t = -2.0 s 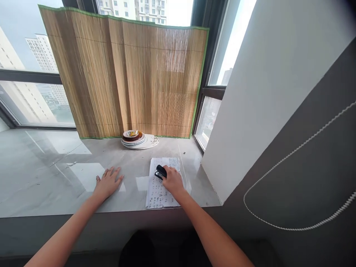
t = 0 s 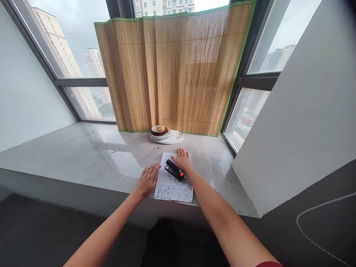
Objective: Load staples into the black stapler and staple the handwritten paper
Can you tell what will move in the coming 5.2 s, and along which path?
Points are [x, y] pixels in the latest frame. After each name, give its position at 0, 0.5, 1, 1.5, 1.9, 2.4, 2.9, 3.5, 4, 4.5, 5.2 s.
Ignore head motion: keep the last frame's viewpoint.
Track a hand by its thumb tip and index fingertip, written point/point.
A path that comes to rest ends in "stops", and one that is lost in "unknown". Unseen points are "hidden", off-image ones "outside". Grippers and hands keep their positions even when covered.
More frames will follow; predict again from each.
black stapler: [175, 170] [175, 170] [175, 170] [175, 170] [174, 170] [172, 167] [172, 168] [170, 167] stops
left hand: [156, 174]/[161, 167] [162, 179]/[164, 172] [163, 179]/[164, 171] [163, 179]/[163, 172] [162, 181]/[161, 174] [163, 182]/[160, 177] [163, 183]/[160, 177] [163, 182]/[158, 167] [155, 166]/[158, 164] [160, 164]/[162, 161] [161, 162]/[161, 162]
right hand: [172, 156]/[179, 150] [183, 169]/[182, 159] [183, 171]/[182, 160] [190, 164]/[189, 165] [184, 183]/[181, 173] [177, 177]/[175, 169] [179, 169]/[182, 165] [175, 169]/[173, 164] [178, 168]/[171, 168] stops

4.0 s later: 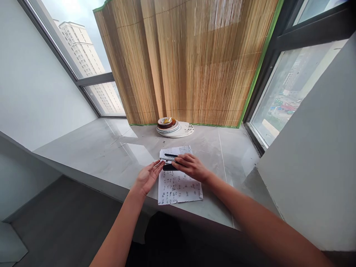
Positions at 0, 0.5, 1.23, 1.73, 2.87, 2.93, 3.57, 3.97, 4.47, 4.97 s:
black stapler: [171, 162] [172, 160] [171, 162] [171, 161] [181, 167] [181, 167] [180, 165] [185, 150] stops
strip of staples: [164, 142] [164, 142] [164, 142] [164, 142] hidden hidden hidden [164, 140] [173, 148] [174, 149]
left hand: [155, 162]/[160, 159] [161, 159]/[163, 157] [162, 158]/[163, 157] [161, 158]/[162, 157] [205, 144]/[205, 142] [205, 143]/[205, 141] [165, 146]/[168, 143] [165, 139]/[166, 138] [175, 148]/[174, 146] [176, 149]/[176, 144]

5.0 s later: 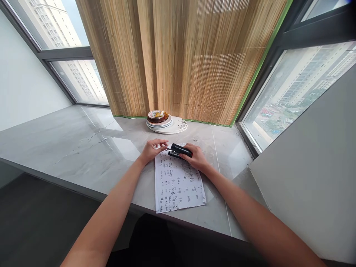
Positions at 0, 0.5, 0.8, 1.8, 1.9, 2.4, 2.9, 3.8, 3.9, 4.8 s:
black stapler: [180, 151] [180, 150] [181, 150] [183, 156] [183, 155] [205, 150] [207, 160] [203, 163] [202, 164] [195, 165]
handwritten paper: [179, 179] [179, 179] [179, 179] [179, 179] [179, 179] [176, 175] [175, 177] [174, 173] stops
left hand: [168, 147]/[169, 142] [170, 150]/[170, 147] [170, 152]/[170, 148] [176, 159]/[175, 149] [176, 158]/[175, 149] [178, 159]/[177, 155] [184, 170]/[191, 165] [184, 175]/[196, 175] stops
right hand: [180, 153]/[181, 153] [180, 153]/[182, 153] [180, 154]/[182, 153] [183, 158]/[183, 156] [182, 158]/[182, 156] [203, 152]/[204, 151] [207, 163]/[203, 159] [196, 163]/[187, 158] [195, 164]/[186, 158] [193, 166]/[187, 166]

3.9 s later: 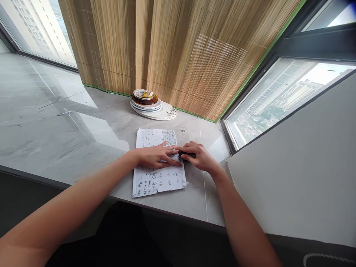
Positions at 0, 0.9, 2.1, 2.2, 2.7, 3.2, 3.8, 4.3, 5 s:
black stapler: [187, 156] [179, 156] [171, 152] [177, 159] [132, 153] stops
handwritten paper: [159, 163] [159, 163] [159, 163] [159, 163] [176, 162] [133, 167] [133, 168] [133, 167] [153, 165]
left hand: [169, 166]/[181, 166] [169, 164]/[179, 168] [138, 117]/[128, 127] [137, 117]/[128, 127] [125, 113]/[118, 126] [109, 107]/[111, 126] [110, 110]/[111, 126] [105, 112]/[108, 126] [131, 119]/[121, 128]
right hand: [182, 155]/[174, 149] [179, 158]/[173, 157] [168, 156]/[171, 153] [174, 153]/[179, 153] [172, 136]/[177, 130] [129, 131]/[133, 123] [127, 132]/[131, 124] [127, 133]/[130, 124] [158, 135]/[165, 128]

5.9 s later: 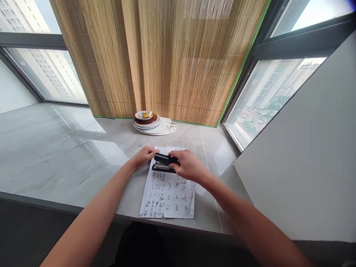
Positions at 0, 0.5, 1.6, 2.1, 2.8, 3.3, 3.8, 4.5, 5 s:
black stapler: [165, 162] [168, 163] [166, 153] [172, 154] [168, 170] [168, 170] [168, 170] [168, 170] [173, 156]
left hand: [160, 152]/[150, 159] [158, 147]/[148, 155] [154, 144]/[161, 146] [154, 149]/[160, 145] [160, 152]/[164, 143] [141, 141]/[144, 140] [141, 149]/[142, 145] [156, 144]/[154, 140] [163, 154]/[163, 152]
right hand: [171, 166]/[168, 162] [178, 155]/[174, 157] [172, 159]/[163, 159] [173, 158]/[170, 152] [164, 162]/[155, 156] [187, 140]/[179, 144] [200, 137]/[198, 150] [170, 174]/[165, 165] [173, 160]/[172, 154]

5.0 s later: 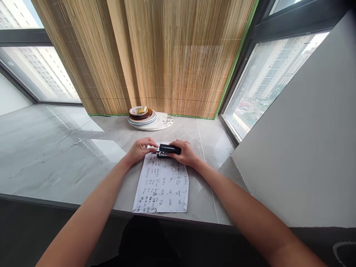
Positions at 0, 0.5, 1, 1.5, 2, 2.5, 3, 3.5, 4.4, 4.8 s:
left hand: [157, 149]/[158, 147] [160, 152]/[162, 152] [159, 153]/[161, 151] [160, 150]/[160, 151] [161, 151]/[160, 153] [157, 143]/[156, 146] [143, 133]/[142, 130] [133, 135]/[134, 134] [161, 152]/[162, 149] [161, 152]/[162, 149]

